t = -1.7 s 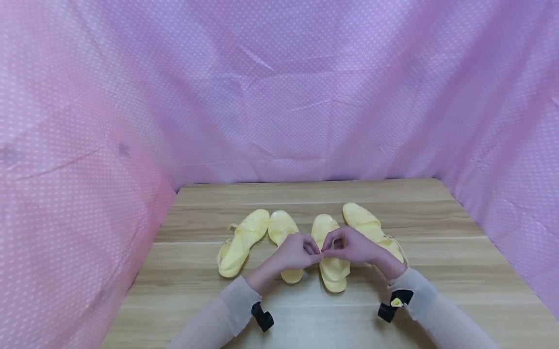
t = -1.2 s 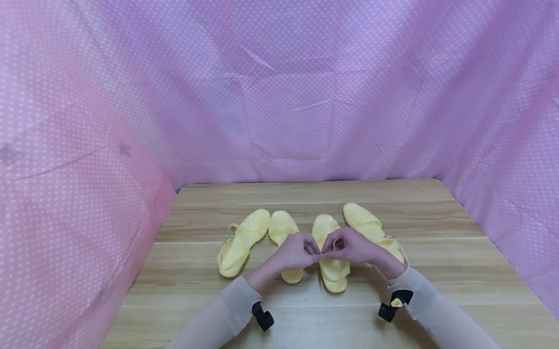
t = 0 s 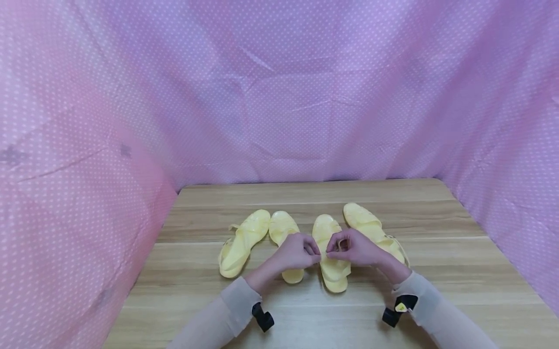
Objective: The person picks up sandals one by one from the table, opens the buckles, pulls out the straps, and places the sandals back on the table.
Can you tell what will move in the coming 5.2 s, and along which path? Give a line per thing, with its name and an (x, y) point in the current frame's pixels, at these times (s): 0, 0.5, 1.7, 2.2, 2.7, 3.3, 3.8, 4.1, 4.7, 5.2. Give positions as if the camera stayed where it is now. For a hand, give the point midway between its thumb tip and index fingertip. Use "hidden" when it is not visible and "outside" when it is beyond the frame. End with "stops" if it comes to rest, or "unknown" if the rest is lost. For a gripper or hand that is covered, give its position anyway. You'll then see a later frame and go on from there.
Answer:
pale yellow sandal: (331, 253) (330, 253) (314, 226) stops
pale yellow sandal: (373, 233) (373, 233) (373, 231) (364, 232) (356, 255) stops
left hand: (318, 260) (326, 222) (356, 215) (348, 227) (362, 250) (369, 262) stops
right hand: (326, 256) (327, 274) (367, 239) (370, 255) (372, 263) (376, 265) (374, 264) stops

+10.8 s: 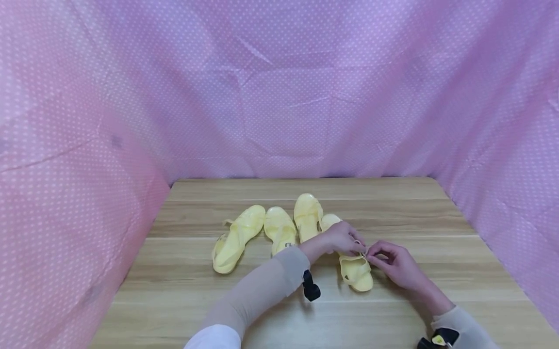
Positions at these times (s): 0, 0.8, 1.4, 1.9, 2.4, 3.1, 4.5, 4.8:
left hand: (366, 252) (357, 259) (349, 263) (353, 261) (352, 261) (355, 254) (345, 247) (352, 249)
right hand: (369, 262) (385, 247) (357, 259) (361, 257) stops

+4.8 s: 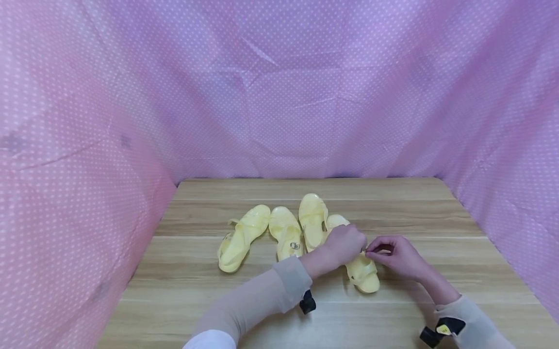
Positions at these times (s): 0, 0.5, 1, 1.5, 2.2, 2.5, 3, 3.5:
pale yellow sandal: (354, 253) (354, 253) (353, 253) (355, 253) (368, 242) (374, 242) stops
left hand: (358, 251) (357, 253) (357, 252) (355, 235) (360, 219) (363, 217) (294, 221) unknown
right hand: (368, 258) (368, 258) (369, 258) (369, 258) (373, 266) (380, 259) (350, 237) unknown

